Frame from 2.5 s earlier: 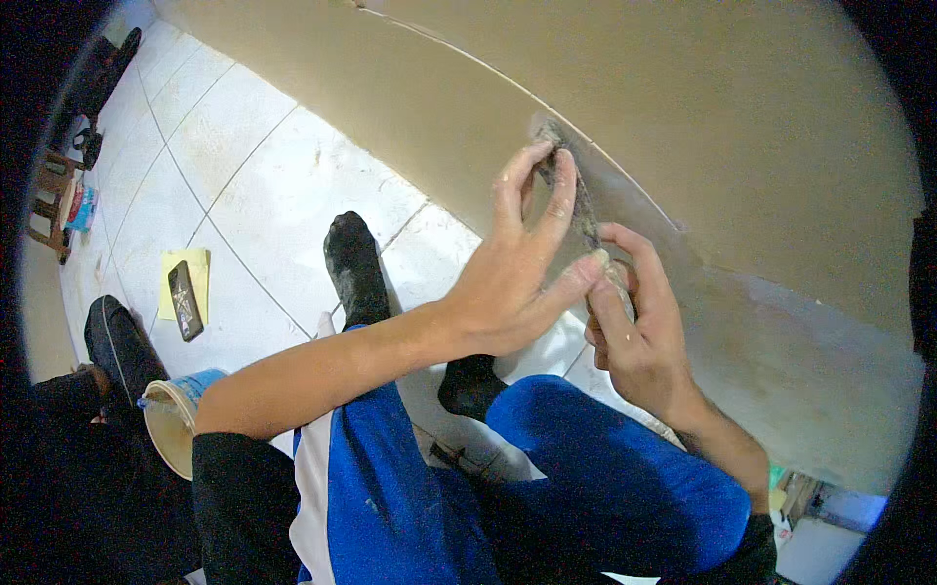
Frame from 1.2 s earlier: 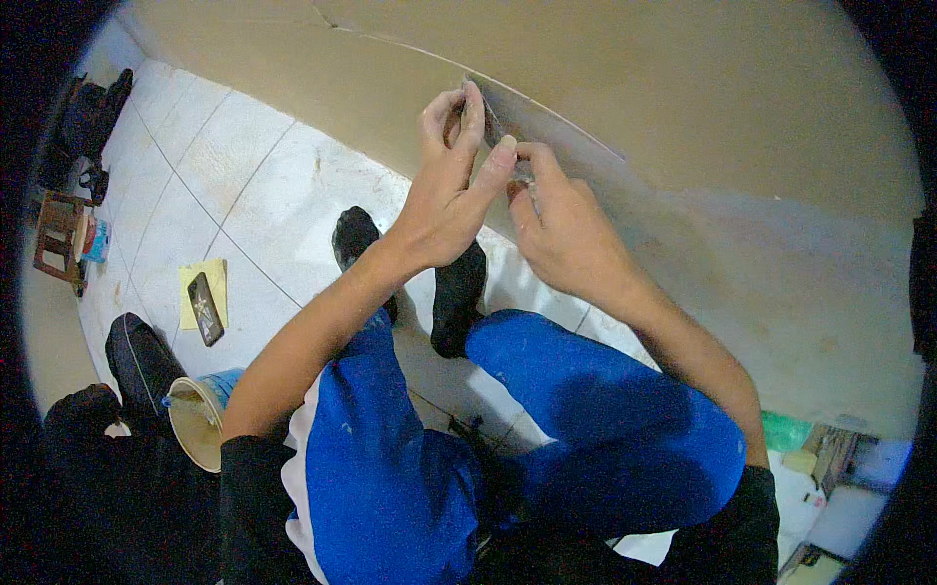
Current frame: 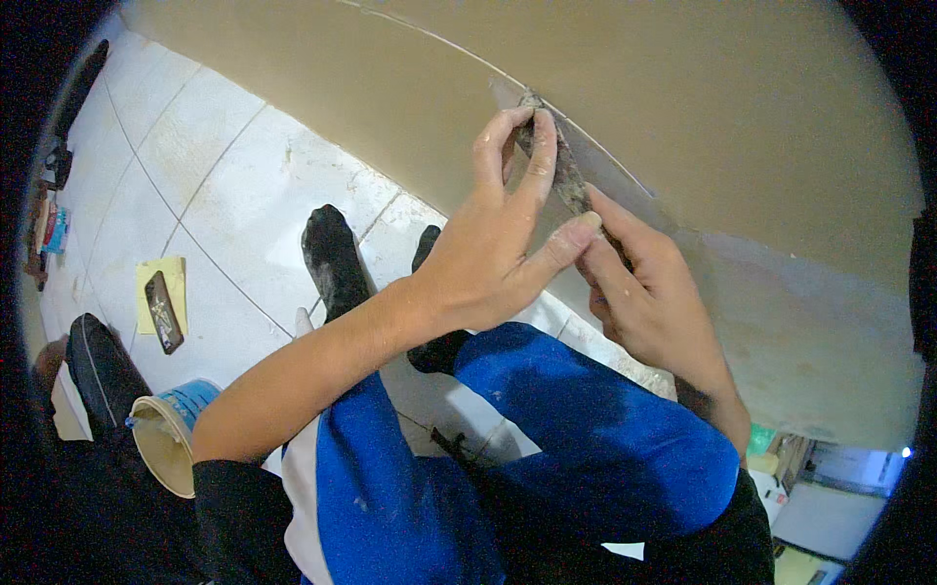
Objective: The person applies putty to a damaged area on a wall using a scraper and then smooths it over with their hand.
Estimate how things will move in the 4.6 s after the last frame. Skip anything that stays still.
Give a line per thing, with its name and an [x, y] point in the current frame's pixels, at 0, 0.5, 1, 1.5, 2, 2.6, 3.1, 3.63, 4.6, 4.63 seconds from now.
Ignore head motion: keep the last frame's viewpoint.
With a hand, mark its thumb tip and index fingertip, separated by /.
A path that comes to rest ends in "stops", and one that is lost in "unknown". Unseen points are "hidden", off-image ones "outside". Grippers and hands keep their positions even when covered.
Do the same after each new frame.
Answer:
metal putty scraper: [575, 192] [555, 172] [572, 199] [560, 190] [529, 176] [514, 165] [570, 218] [493, 153] [502, 145] [504, 143]
left hand: [586, 236]/[541, 118] [577, 212]/[526, 96] [586, 238]/[539, 126] [571, 227]/[517, 125] [534, 209]/[490, 120] [529, 203]/[485, 124] [578, 258]/[530, 155] [511, 182]/[466, 103] [517, 171]/[474, 94] [513, 167]/[471, 92]
right hand: [589, 238]/[580, 202] [576, 226]/[575, 199] [583, 245]/[579, 212] [569, 228]/[564, 191] [536, 221]/[531, 191] [528, 221]/[523, 196] [571, 253]/[568, 217] [500, 195]/[492, 189] [509, 189]/[499, 185] [510, 187]/[500, 183]

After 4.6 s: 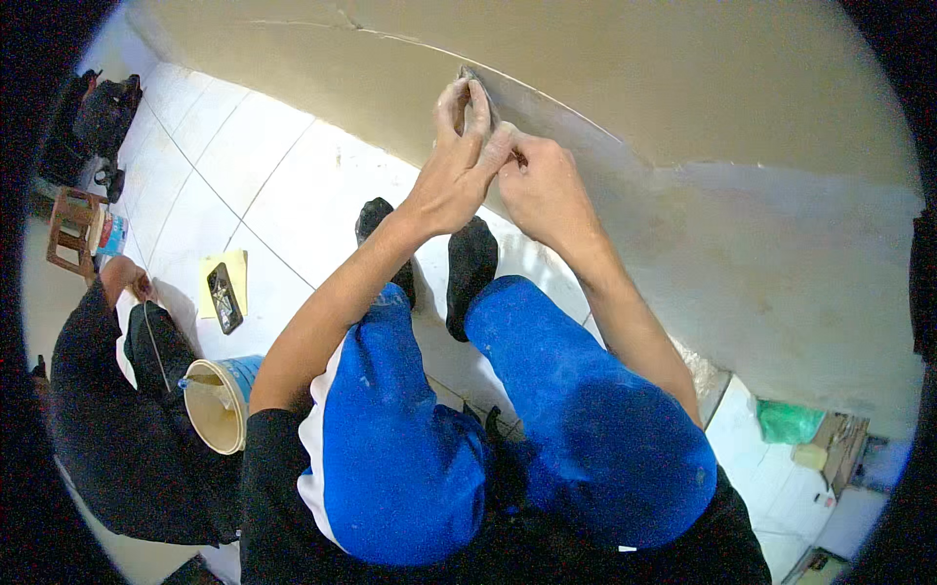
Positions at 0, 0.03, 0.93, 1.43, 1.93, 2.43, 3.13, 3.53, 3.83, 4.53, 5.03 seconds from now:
metal putty scraper: [495, 118] [496, 116] [506, 154] [511, 151] [510, 138] [511, 145] [464, 119] [534, 177] [575, 194] [520, 148] [555, 195]
left hand: [506, 134]/[471, 84] [502, 132]/[468, 82] [523, 185]/[488, 102] [525, 179]/[489, 99] [523, 160]/[481, 88] [522, 168]/[482, 93] [489, 154]/[461, 87] [515, 208]/[503, 138] [570, 243]/[539, 142] [535, 159]/[544, 168] [519, 209]/[495, 160]
right hand: [503, 151]/[499, 153] [504, 150]/[501, 151] [512, 187]/[512, 153] [517, 181]/[519, 150] [513, 163]/[516, 140] [514, 168]/[514, 144] [473, 140]/[471, 126] [539, 209]/[544, 179] [588, 245]/[588, 199] [522, 190]/[527, 183] [559, 256]/[558, 195]

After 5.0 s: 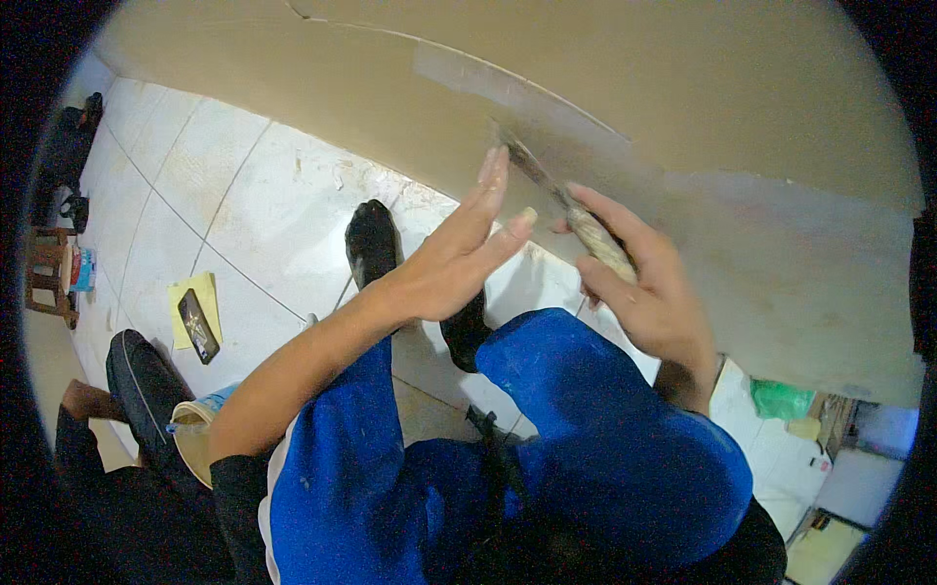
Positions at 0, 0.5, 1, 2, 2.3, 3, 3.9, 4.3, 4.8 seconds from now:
metal putty scraper: [559, 195] [568, 215] [548, 202] [566, 196] [573, 192] [535, 176] [535, 206] [597, 221] [498, 226]
left hand: [523, 215]/[482, 154] [595, 249]/[544, 150] [520, 219]/[487, 138] [552, 229]/[513, 134] [562, 239]/[524, 137] [550, 252]/[521, 140] [534, 274]/[519, 162] [520, 272]/[524, 182] [465, 259]/[440, 274]
right hand: [570, 265]/[564, 195] [585, 256]/[586, 213] [569, 251]/[567, 206] [581, 290]/[578, 201] [604, 257]/[582, 194] [538, 299]/[546, 282] [532, 222]/[534, 229] [628, 388]/[647, 376] [498, 338]/[559, 350]

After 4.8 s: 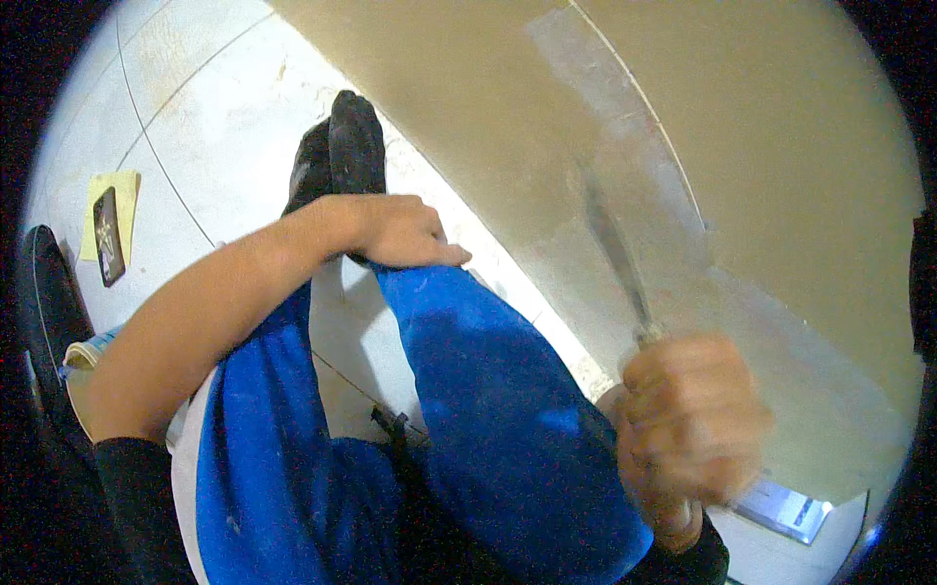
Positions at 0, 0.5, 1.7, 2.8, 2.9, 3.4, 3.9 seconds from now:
metal putty scraper: [638, 301] [621, 223] [587, 198] [607, 231] [596, 220] [548, 232] [579, 230]
left hand: [467, 258]/[421, 258] [459, 249]/[419, 247] [468, 246]/[427, 241] [460, 240]/[416, 240] [461, 242]/[418, 240] [450, 247]/[409, 245] [453, 243]/[413, 246]
right hand: [642, 442]/[651, 443] [673, 463]/[675, 418] [653, 333]/[656, 314] [653, 371]/[662, 382] [671, 399]/[672, 395] [569, 412]/[602, 415] [592, 402]/[619, 391]

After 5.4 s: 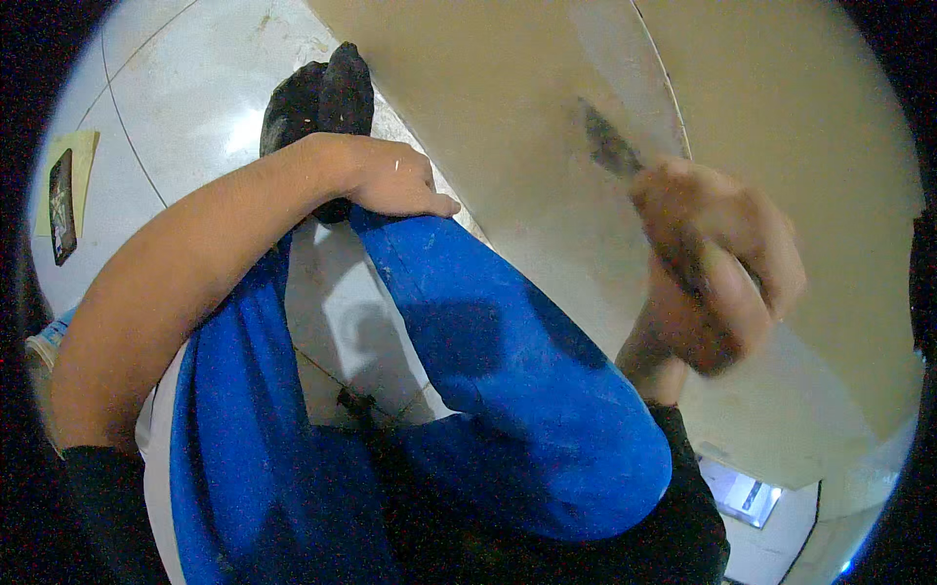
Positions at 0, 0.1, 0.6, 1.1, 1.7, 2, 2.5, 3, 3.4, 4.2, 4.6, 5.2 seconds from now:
metal putty scraper: [630, 167] [791, 297] [709, 152] [563, 45] [582, 5] outside [593, 57] [590, 245] [667, 419] [559, 356] [522, 350] [453, 325]
left hand: [473, 201]/[411, 198] [481, 231]/[418, 223] [463, 197]/[408, 193] [455, 193]/[405, 190] [472, 200]/[423, 198] [472, 193]/[426, 188] [450, 164]/[427, 165] [407, 163]/[396, 165] [413, 151]/[396, 149] [419, 175]/[409, 116] [397, 191]/[393, 139] [353, 230]/[350, 213]
right hand: [794, 286]/[776, 294] [781, 392]/[769, 369] [713, 189]/[699, 173] [696, 116]/[682, 111] [690, 62]/[697, 71] [809, 158]/[742, 133] [551, 13]/[610, 39] [557, 226]/[569, 247] [670, 430]/[672, 449] [555, 360]/[568, 373] [518, 340]/[532, 351] [453, 355]/[471, 339]

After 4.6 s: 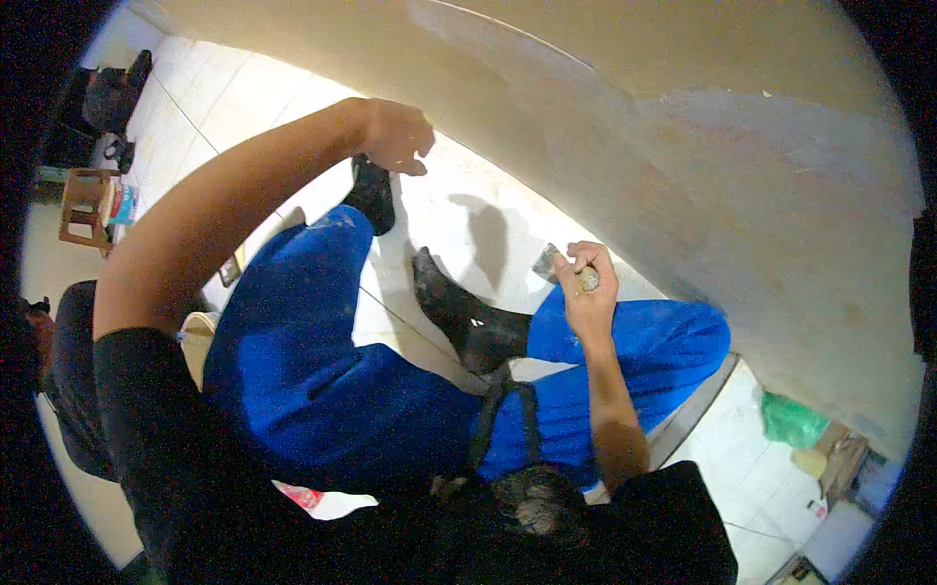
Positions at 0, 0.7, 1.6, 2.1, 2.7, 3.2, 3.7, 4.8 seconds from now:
metal putty scraper: [568, 271] [536, 275] [578, 250] [579, 220] [509, 145] [581, 203] [601, 231] [566, 215]
left hand: [419, 175]/[417, 152] [438, 219]/[437, 210] [538, 205]/[537, 190] [570, 221]/[554, 171] [533, 156]/[512, 144] [600, 214]/[554, 150] [601, 230]/[560, 144] [570, 183]/[552, 151]
right hand: [561, 262]/[578, 270] [538, 300]/[559, 288] [571, 278]/[585, 262] [584, 253]/[592, 226] [530, 182]/[533, 169] [579, 240]/[587, 223] [580, 265]/[587, 258] [548, 203]/[556, 192]

